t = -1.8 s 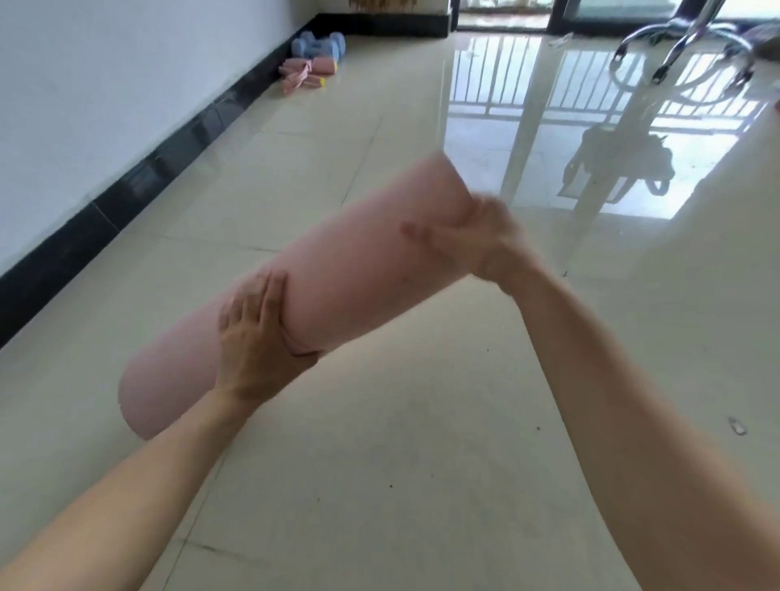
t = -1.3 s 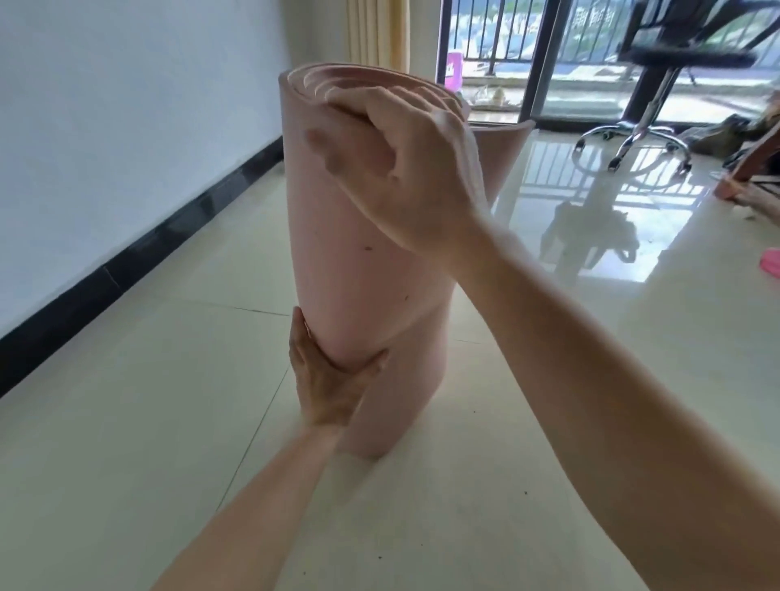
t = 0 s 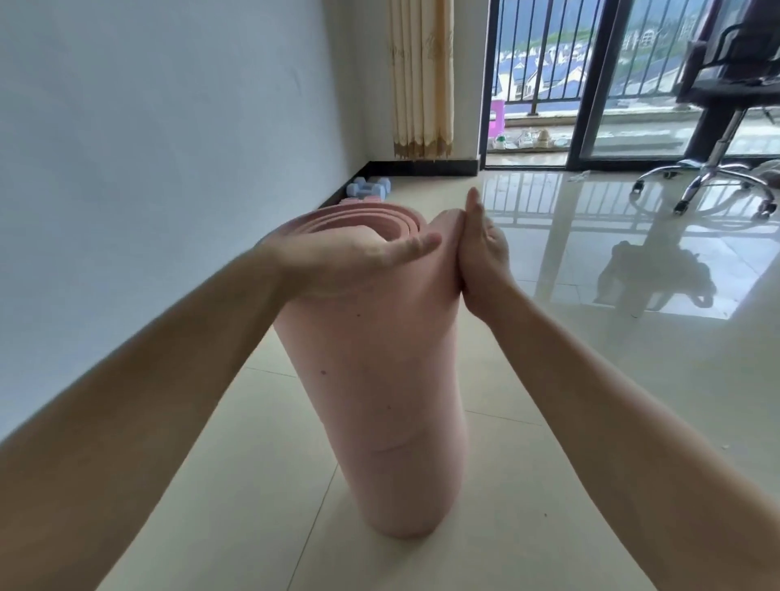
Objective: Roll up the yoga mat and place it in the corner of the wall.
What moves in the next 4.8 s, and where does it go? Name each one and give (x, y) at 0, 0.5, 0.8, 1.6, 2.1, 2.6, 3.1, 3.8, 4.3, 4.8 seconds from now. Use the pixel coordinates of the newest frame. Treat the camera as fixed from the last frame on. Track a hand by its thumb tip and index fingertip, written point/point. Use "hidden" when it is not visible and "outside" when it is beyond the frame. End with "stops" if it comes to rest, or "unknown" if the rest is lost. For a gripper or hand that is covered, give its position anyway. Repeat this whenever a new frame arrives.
pink yoga mat: (384, 366) (386, 364) (380, 353) (410, 181) hidden outside outside outside (379, 15) (370, 62)
left hand: (449, 232)/(424, 266) (395, 312)/(401, 311) (391, 212)/(371, 197) (315, 20)/(340, 2) unknown
right hand: (466, 181)/(438, 228) (382, 206)/(410, 225) (445, 168)/(427, 219) (505, 63)/(469, 51) unknown

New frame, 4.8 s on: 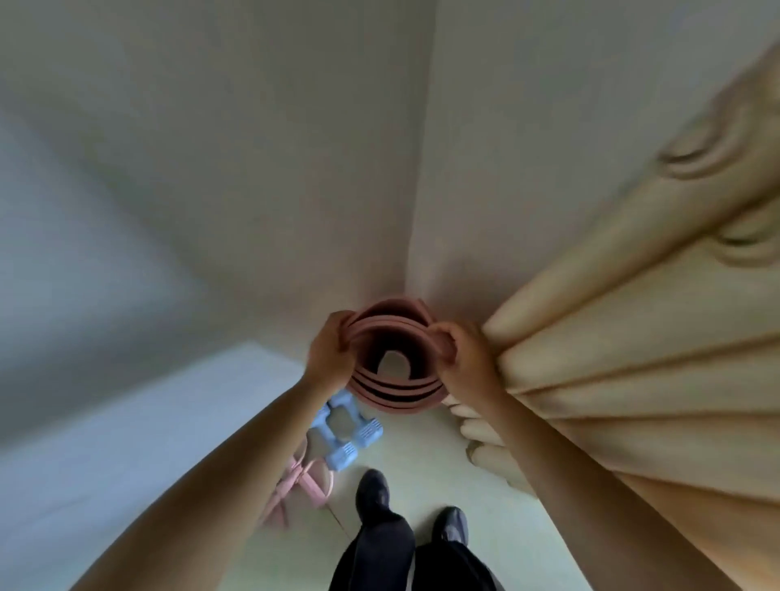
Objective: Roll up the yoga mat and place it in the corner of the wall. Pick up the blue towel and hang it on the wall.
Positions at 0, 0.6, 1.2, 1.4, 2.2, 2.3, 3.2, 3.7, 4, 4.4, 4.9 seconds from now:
pink yoga mat: (396, 355) (423, 361) (425, 372) (430, 377) (393, 335) stops
left hand: (356, 343)/(360, 320) (385, 338)/(383, 320) (391, 354)/(379, 353) (404, 365)/(381, 357) (348, 322)/(337, 307) (337, 318)/(323, 296) unknown
right hand: (438, 356)/(427, 335) (444, 345)/(445, 316) (442, 364)/(442, 328) (438, 366)/(458, 329) (421, 327)/(429, 312) (419, 324)/(435, 296) outside unknown

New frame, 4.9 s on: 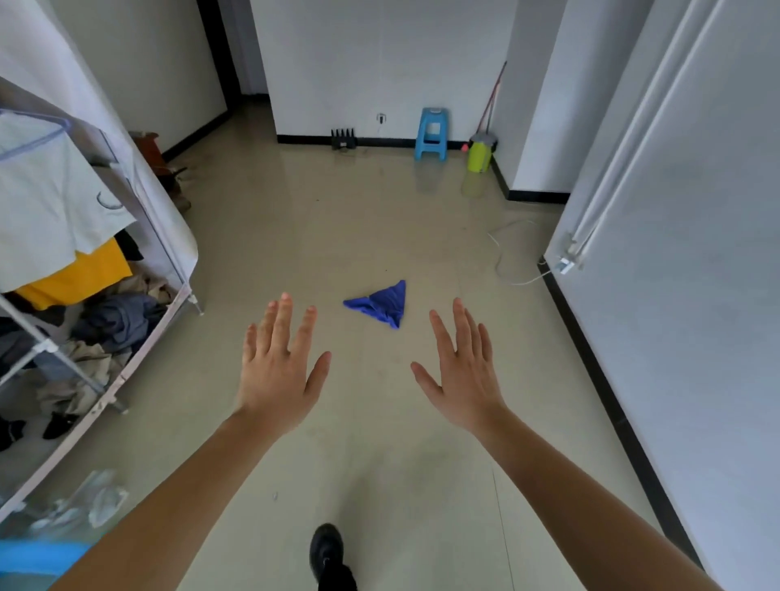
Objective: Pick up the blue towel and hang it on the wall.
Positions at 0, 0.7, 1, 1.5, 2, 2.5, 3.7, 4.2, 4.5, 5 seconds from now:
blue towel: (383, 303) (383, 303) (383, 303) (383, 303) (383, 303) (386, 296) (398, 183) (404, 260) (447, 355) outside
left hand: (324, 355)/(307, 315) (355, 204)/(352, 194) (371, 173)/(369, 163) (369, 195)/(372, 189) (372, 287)/(376, 287) (362, 297)/(364, 297) (409, 136)/(410, 158) (429, 188)/(424, 192) (509, 258)/(502, 269) outside
right hand: (417, 364)/(439, 315) (402, 221)/(419, 202) (407, 194)/(422, 178) (396, 208)/(413, 200) (389, 300)/(395, 297) (388, 313)/(390, 312) (414, 163)/(415, 165) (386, 246)/(379, 252) (433, 349)/(424, 354) outside

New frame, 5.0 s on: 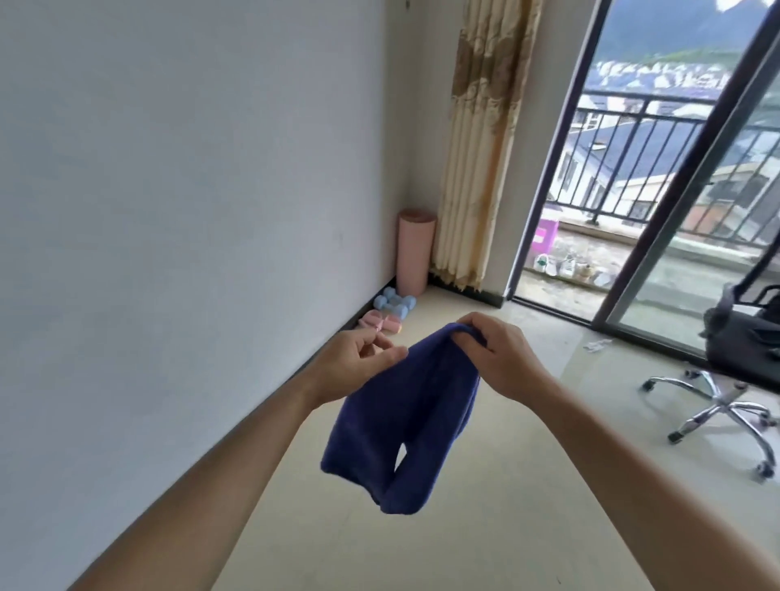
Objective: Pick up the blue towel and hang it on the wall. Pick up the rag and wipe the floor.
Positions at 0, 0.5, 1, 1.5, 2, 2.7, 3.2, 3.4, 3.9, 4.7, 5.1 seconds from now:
blue towel: (405, 417) (458, 268) (433, 197) (436, 155) (416, 104) (397, 77) (394, 81) (391, 92) (391, 92) hidden hidden
left hand: (406, 350)/(396, 360) (443, 206)/(444, 209) (427, 142)/(430, 143) (435, 106)/(435, 107) (414, 53)/(414, 54) (399, 10)/(399, 15) (406, 24)/(402, 21) (397, 53)/(391, 47) (381, 89)/(370, 77) (422, 202)/(423, 193) (388, 300)/(393, 307)
right hand: (460, 333)/(450, 337) (481, 210)/(479, 210) (454, 146)/(454, 151) (454, 110)/(453, 113) (431, 55)/(429, 58) (411, 12)/(409, 15) (412, 29)/(412, 25) (409, 53)/(412, 44) (384, 85)/(379, 71) (358, 196)/(334, 174) (271, 304)/(207, 289)

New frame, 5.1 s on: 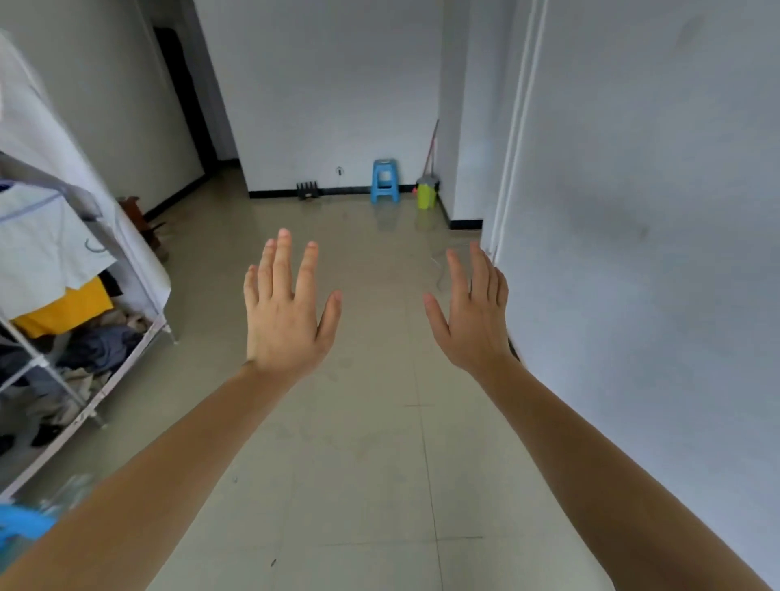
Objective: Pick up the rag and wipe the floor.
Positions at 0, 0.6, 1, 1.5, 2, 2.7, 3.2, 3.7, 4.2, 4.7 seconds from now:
left hand: (332, 290)/(308, 248) (273, 182)/(263, 164) (310, 164)/(304, 153) (310, 141)/(305, 132) (337, 122)/(334, 114) (354, 116)/(351, 109) (367, 110)/(365, 105) (373, 109)/(371, 106) (373, 115)/(371, 113) (380, 127)/(379, 128)
right hand: (431, 292)/(453, 255) (332, 191)/(345, 171) (350, 171)/(359, 157) (344, 148)/(351, 135) (360, 128)/(367, 119) (372, 119)/(376, 111) (381, 115)/(385, 109) (385, 114)/(388, 108) (386, 117)/(390, 114) (391, 130)/(394, 129)

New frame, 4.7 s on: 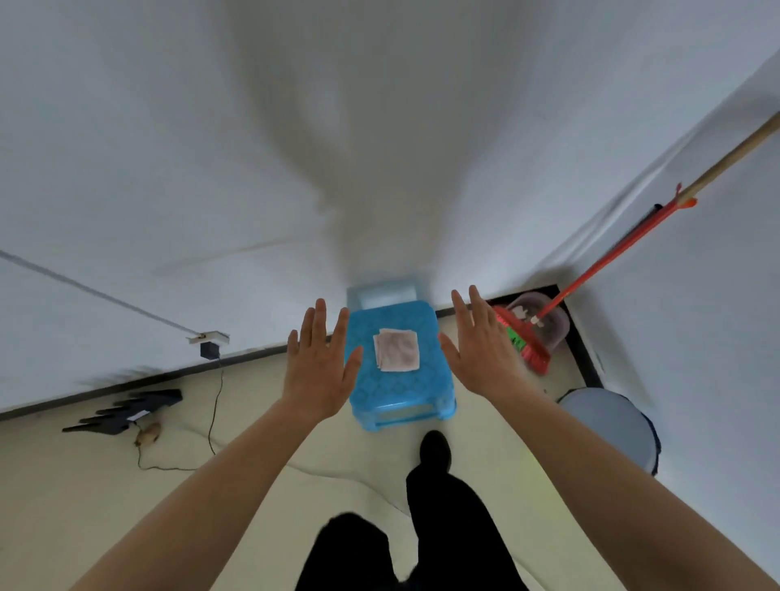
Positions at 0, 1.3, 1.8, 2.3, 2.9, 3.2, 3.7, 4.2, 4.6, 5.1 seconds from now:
small whitish rag: (396, 350) (429, 301) (406, 318) (504, 498) hidden hidden hidden hidden hidden hidden
left hand: (358, 346)/(341, 311) (382, 324)/(377, 299) (397, 293)/(402, 290) (538, 403)/(542, 400) unknown
right hand: (440, 332)/(460, 291) (431, 314)/(425, 307) (412, 314)/(411, 306) (545, 559)/(518, 579) unknown

